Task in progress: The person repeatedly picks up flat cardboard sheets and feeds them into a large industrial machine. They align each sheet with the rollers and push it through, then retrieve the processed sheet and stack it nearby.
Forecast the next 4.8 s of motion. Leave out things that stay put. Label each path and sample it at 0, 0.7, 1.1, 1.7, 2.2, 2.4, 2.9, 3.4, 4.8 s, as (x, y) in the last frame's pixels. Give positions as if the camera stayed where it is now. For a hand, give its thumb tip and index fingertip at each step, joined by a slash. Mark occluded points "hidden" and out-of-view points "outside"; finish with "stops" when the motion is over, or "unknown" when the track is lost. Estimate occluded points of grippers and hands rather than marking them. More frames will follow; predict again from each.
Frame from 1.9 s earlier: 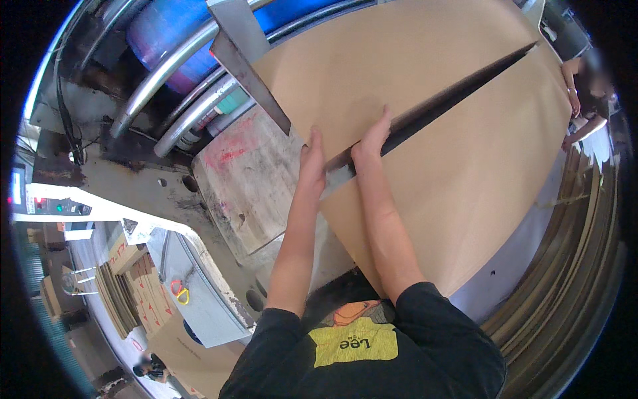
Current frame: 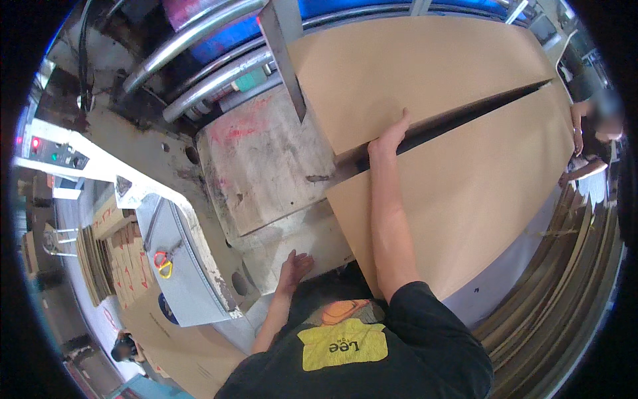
left hand: (292, 249)/(305, 254) (283, 236)/(298, 248) (282, 234)/(300, 250) (278, 234)/(300, 250) (274, 236)/(298, 250) (274, 236)/(298, 251) (277, 235)/(299, 250) (285, 231)/(306, 242) (332, 159)/(352, 171)
right hand: (407, 109)/(391, 106) (412, 108)/(397, 101) (414, 108)/(397, 99) (415, 109)/(398, 98) (415, 110)/(397, 97) (415, 110)/(397, 98) (413, 109)/(395, 97) (413, 110)/(396, 97) (428, 116)/(412, 107)

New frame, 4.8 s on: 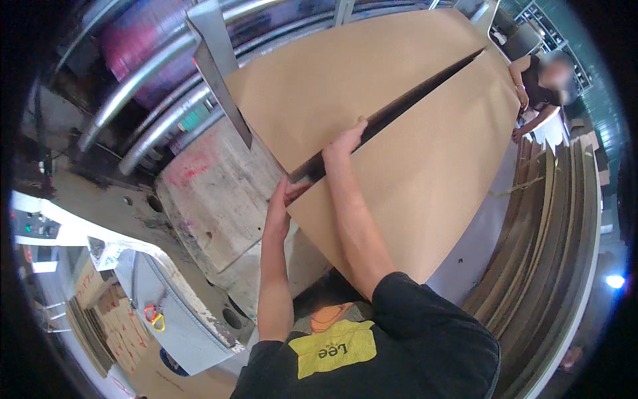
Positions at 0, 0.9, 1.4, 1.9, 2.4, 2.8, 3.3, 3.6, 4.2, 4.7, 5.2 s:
bundle of brown cardboard sheets: (429, 165) (432, 178) (435, 177) (444, 184) (442, 173) (447, 174) (503, 219) (502, 222) (488, 206) (433, 134) (380, 88)
left hand: (285, 178)/(307, 184) (333, 205)/(321, 207) (343, 205)/(326, 194) (345, 214)/(334, 204) (348, 209)/(328, 196) (351, 203)/(328, 190) (453, 327)/(412, 285) (455, 321)/(416, 285) (431, 236)/(394, 220) (313, 133)/(318, 138) (238, 120)/(258, 115)
right hand: (367, 115)/(351, 110) (447, 262)/(433, 250) (448, 262)/(432, 252) (453, 271)/(442, 261) (453, 270)/(439, 260) (450, 273)/(436, 260) (519, 319)/(519, 306) (517, 319)/(520, 308) (522, 306)/(523, 292) (462, 241)/(445, 229) (382, 168)/(371, 163)

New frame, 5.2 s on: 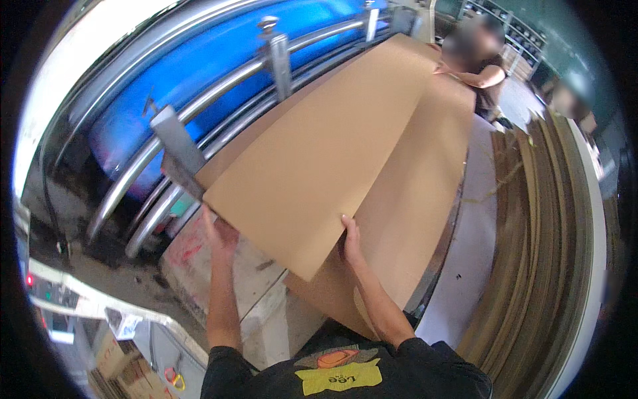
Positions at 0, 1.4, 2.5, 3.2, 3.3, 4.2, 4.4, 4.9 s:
bundle of brown cardboard sheets: (329, 145) (287, 154) (308, 137) (311, 134) (311, 132) (312, 131) (311, 131) (355, 102)
left hand: (213, 205)/(229, 197) (252, 233)/(227, 223) (244, 231)/(223, 217) (246, 214)/(227, 208) (246, 214)/(226, 210) (248, 215)/(229, 209) (246, 215)/(227, 211) (238, 219)/(224, 214)
right hand: (346, 218)/(338, 215) (315, 201)/(309, 191) unknown

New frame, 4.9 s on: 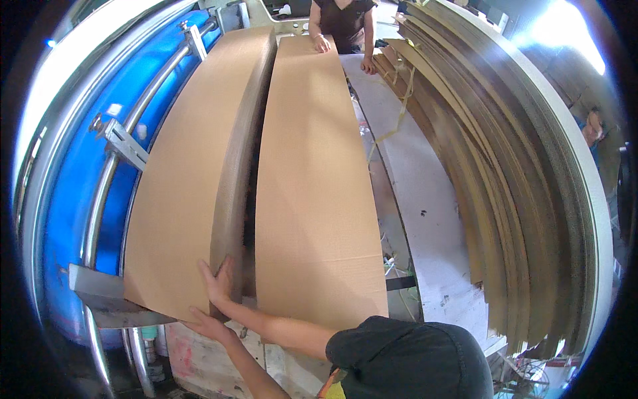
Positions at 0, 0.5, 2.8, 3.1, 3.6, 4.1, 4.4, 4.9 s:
bundle of brown cardboard sheets: (204, 135) (190, 171) (178, 208) stops
right hand: (200, 261)/(230, 255) (205, 259)/(233, 253) (205, 259)/(232, 253) (206, 260)/(234, 253) (209, 259)/(234, 253) (210, 256)/(237, 246) stops

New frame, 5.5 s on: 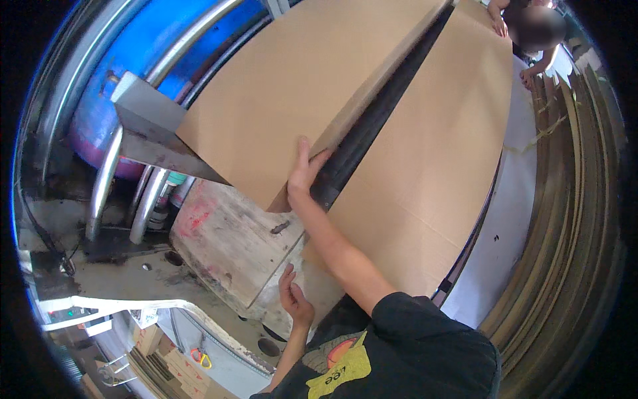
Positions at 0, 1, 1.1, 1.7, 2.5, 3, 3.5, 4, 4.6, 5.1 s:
bundle of brown cardboard sheets: (434, 140) (434, 140) (434, 140) (434, 140) (434, 140) (434, 144) (432, 143) (453, 144) (421, 110) (375, 86)
left hand: (294, 283)/(294, 271) (273, 226)/(268, 211) (272, 226)/(268, 211) (264, 221)/(269, 211) (269, 211)/(275, 203) (346, 214)/(336, 209) (340, 204)/(332, 208) (357, 224)/(347, 227) (320, 180)/(307, 178) (272, 131)/(271, 139)
right hand: (302, 139)/(331, 149) (283, 154)/(317, 152) (284, 154)/(317, 152) (292, 154)/(322, 154) (426, 192)/(438, 172) (441, 247)/(432, 237) (447, 245)/(434, 235) (469, 263)/(455, 251) (472, 230)/(453, 216) (431, 175)/(413, 167)

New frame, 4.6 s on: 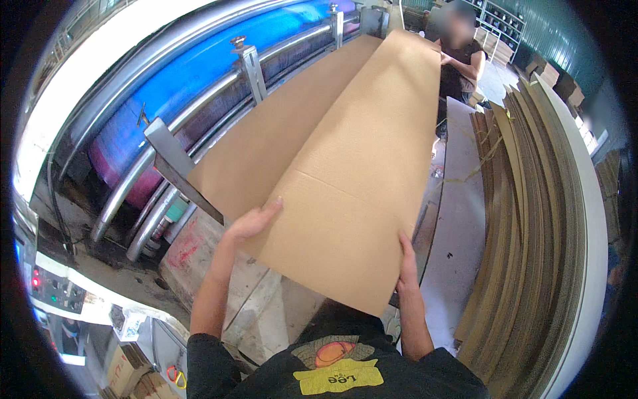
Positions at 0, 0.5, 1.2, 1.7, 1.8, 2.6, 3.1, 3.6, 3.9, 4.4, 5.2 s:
bundle of brown cardboard sheets: (359, 160) (324, 152) (316, 143) (306, 98) (301, 94) (302, 111) (302, 116) (285, 131) (277, 141) (273, 150) (293, 143)
left hand: (280, 203)/(273, 209) (251, 175)/(250, 185) (255, 241)/(243, 246) (205, 178)/(207, 172) (188, 169)/(197, 162) (232, 262)/(214, 255) (209, 230)/(193, 221) (206, 229)/(190, 219) (195, 226)/(182, 214) (210, 219)/(194, 211) (232, 216)/(213, 210)
right hand: (402, 233)/(388, 230) (362, 199)/(352, 199) (332, 177)/(321, 179) (319, 138)/(305, 151) (299, 140)/(287, 153) (270, 186)/(289, 177) (295, 171)/(309, 162) (299, 168)/(311, 159) (298, 158)/(313, 148) (297, 161)/(311, 150) (304, 148)/(318, 138)

